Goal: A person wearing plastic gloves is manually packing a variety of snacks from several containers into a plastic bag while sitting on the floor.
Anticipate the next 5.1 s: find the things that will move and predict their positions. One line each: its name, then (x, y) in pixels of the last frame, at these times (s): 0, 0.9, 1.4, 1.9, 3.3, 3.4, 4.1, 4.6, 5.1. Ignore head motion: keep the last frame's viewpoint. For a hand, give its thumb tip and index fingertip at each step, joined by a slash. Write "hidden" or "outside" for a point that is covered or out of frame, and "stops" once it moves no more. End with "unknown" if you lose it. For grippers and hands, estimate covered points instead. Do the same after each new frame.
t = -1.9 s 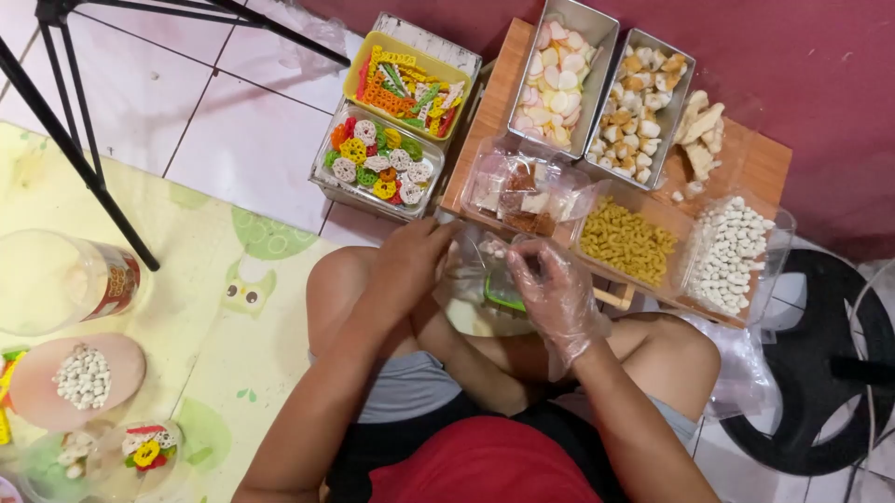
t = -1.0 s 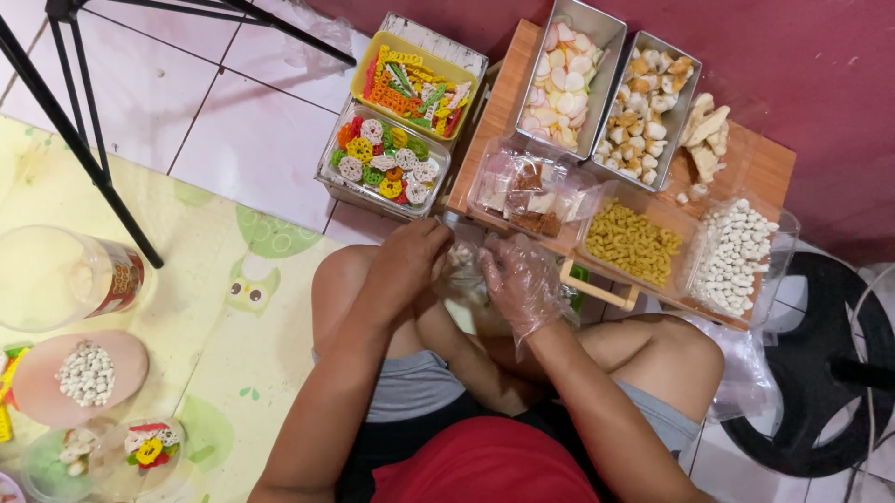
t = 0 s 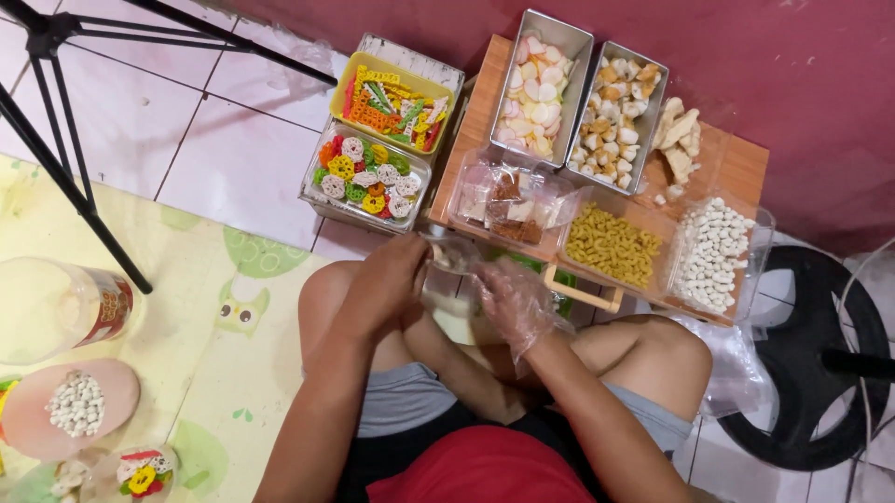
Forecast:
left hand: (425, 263)/(425, 261) (433, 253)/(438, 239) (435, 238)/(440, 227) (434, 239)/(439, 228) (559, 337)/(568, 290) (565, 337)/(571, 285) (568, 328)/(573, 288) (566, 334)/(578, 305) (567, 329)/(571, 294)
right hand: (471, 282)/(477, 274) (505, 315)/(507, 314) (518, 279)/(537, 283) (498, 279)/(512, 282) (547, 308)/(555, 303) (556, 306)/(565, 301) (580, 305)/(577, 300) (566, 311)/(570, 303) (577, 294)/(581, 285)

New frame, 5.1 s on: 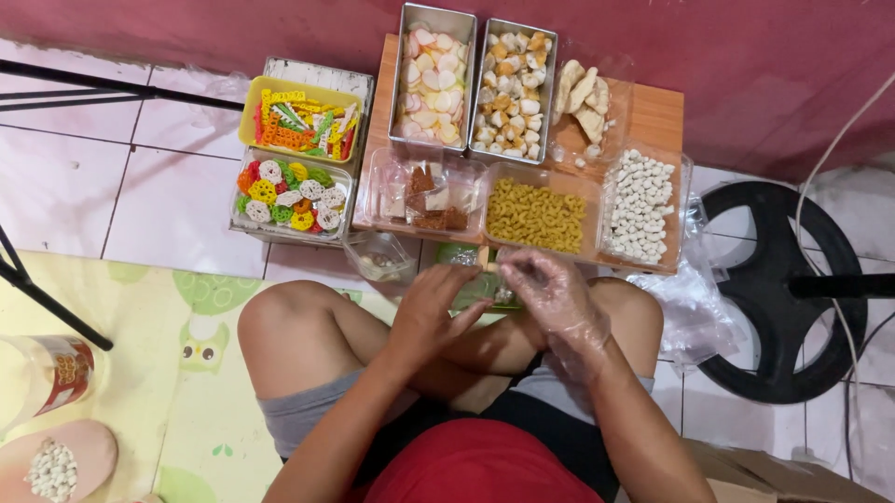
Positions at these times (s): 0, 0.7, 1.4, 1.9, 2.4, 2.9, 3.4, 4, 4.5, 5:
small clear pouch for macaroni: (482, 284) (509, 219) (526, 221) (531, 222) (527, 222) (529, 220) stops
left hand: (487, 306)/(481, 272) (531, 230)/(514, 192) (538, 234)/(531, 201) stops
right hand: (489, 270)/(492, 261) (525, 237)/(525, 221) (561, 212)/(557, 201) (553, 215)/(552, 201) (550, 217)/(545, 199) (570, 208)/(556, 192) (562, 208)/(559, 183) (558, 207)/(552, 183) (561, 212)/(551, 192) (553, 219)/(548, 198)

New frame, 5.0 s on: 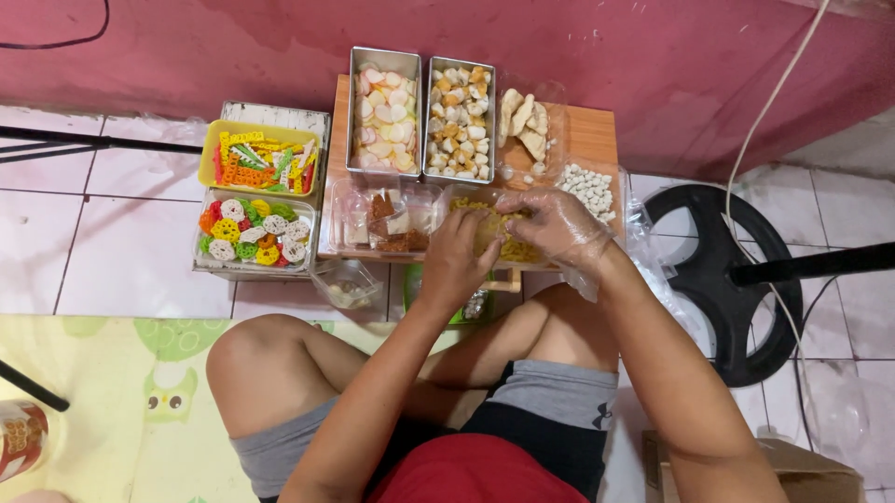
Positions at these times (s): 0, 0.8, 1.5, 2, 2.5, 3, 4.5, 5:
right hand: (507, 229)/(500, 211) (517, 229)/(504, 207) (508, 228)/(498, 205) (529, 223)/(505, 199) (514, 225)/(508, 204) stops

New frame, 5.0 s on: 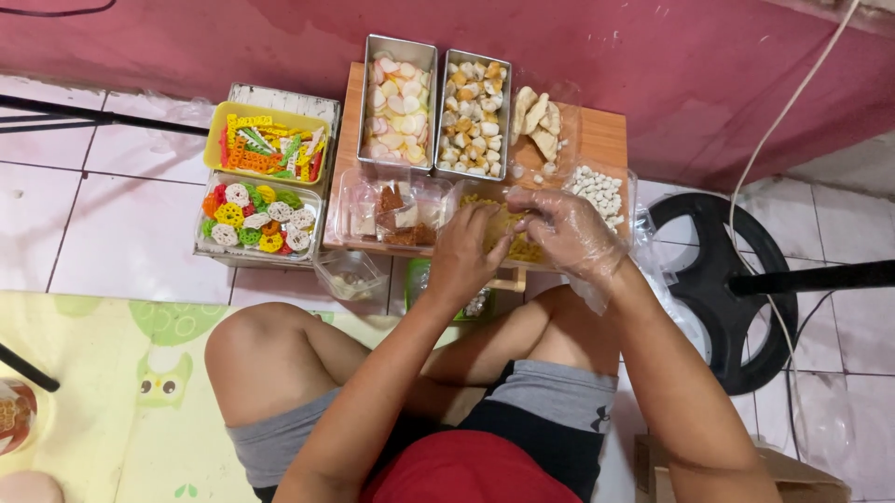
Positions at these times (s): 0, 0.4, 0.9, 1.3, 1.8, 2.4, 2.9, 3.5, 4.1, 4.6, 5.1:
small clear pouch for macaroni: (499, 228) (498, 227) (491, 226) (493, 227) (499, 227) (497, 228) (499, 229) (499, 228) (498, 228) (497, 229) (498, 248)
right hand: (533, 221)/(508, 202) (530, 219)/(506, 201) (508, 246)/(511, 225) (513, 233)/(510, 219) (516, 216)/(520, 196) (513, 224)/(514, 204) (528, 229)/(517, 202) (524, 219)/(517, 201) (517, 224)/(516, 202) (522, 223)/(518, 205) (521, 234)/(526, 222)

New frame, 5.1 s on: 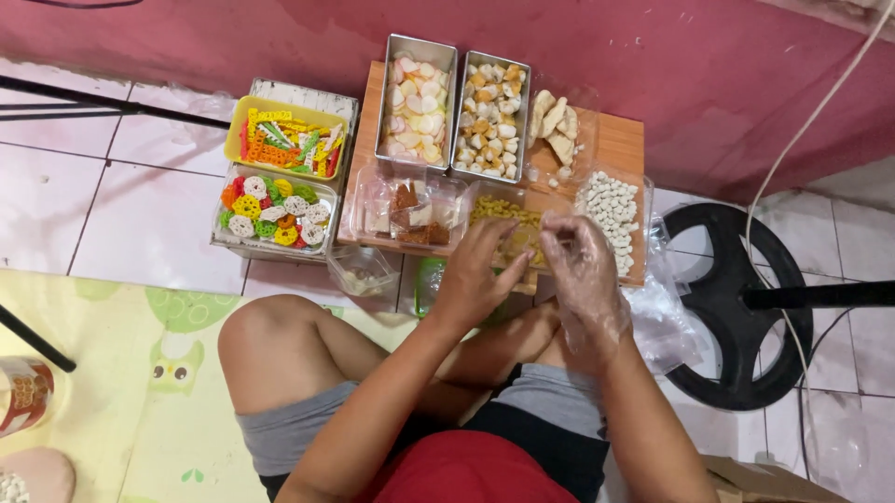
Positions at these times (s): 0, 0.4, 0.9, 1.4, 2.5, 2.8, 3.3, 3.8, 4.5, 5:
small clear pouch for macaroni: (515, 249) (471, 312) (425, 346) (406, 322) hidden hidden hidden hidden hidden hidden
small packet of brown seasoning: (406, 196) (406, 196) (406, 196) (406, 196) (406, 196) (406, 196) (412, 193) (409, 193) (396, 197) (404, 272)
left hand: (527, 255)/(518, 222) (482, 327)/(471, 293) (421, 337)/(422, 332) (400, 319)/(402, 314) (376, 246)/(375, 237) (399, 221)/(387, 187) (399, 210)/(393, 204) (400, 200)/(392, 200) (395, 202)/(393, 198) (398, 286)/(400, 289)
right hand: (538, 236)/(543, 224) (483, 305)/(487, 307) (442, 338)/(446, 337) (426, 321)/(430, 320) (447, 319)/(449, 315) (444, 320)/(445, 316) (442, 321)/(443, 318) (442, 322)/(442, 318) (441, 324)/(440, 319) (430, 292)/(430, 289)

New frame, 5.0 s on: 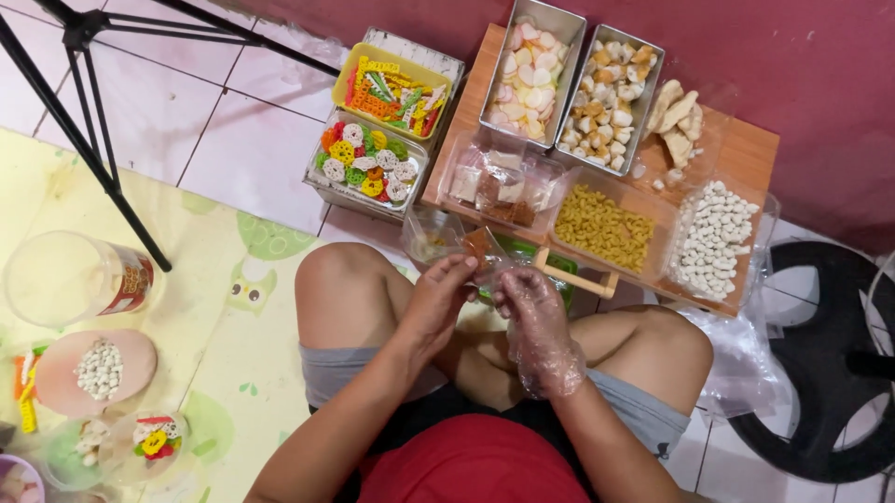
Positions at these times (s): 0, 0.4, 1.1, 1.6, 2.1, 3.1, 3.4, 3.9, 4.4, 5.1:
small packet of brown seasoning: (481, 247) (496, 248) (440, 234) hidden hidden hidden hidden hidden hidden hidden
small clear seasoning sachet: hidden hidden hidden hidden hidden (443, 220) (436, 239) hidden hidden hidden
left hand: (474, 260)/(474, 263) (424, 254)/(429, 229) (411, 252)/(410, 246) (411, 253)/(410, 247) (413, 247)/(412, 243) (412, 249)/(410, 245) (412, 251)/(409, 246) (388, 222)/(392, 206) (400, 221)/(404, 210) (399, 219)/(403, 208)
right hand: (505, 272)/(506, 270) (496, 271)/(507, 267) (446, 247)/(454, 239) (437, 239)/(436, 218) (507, 176)/(513, 164) (453, 226)/(460, 222) (450, 261)/(450, 235) (458, 273)/(460, 262) (462, 268)/(464, 260) (463, 264)/(463, 260)

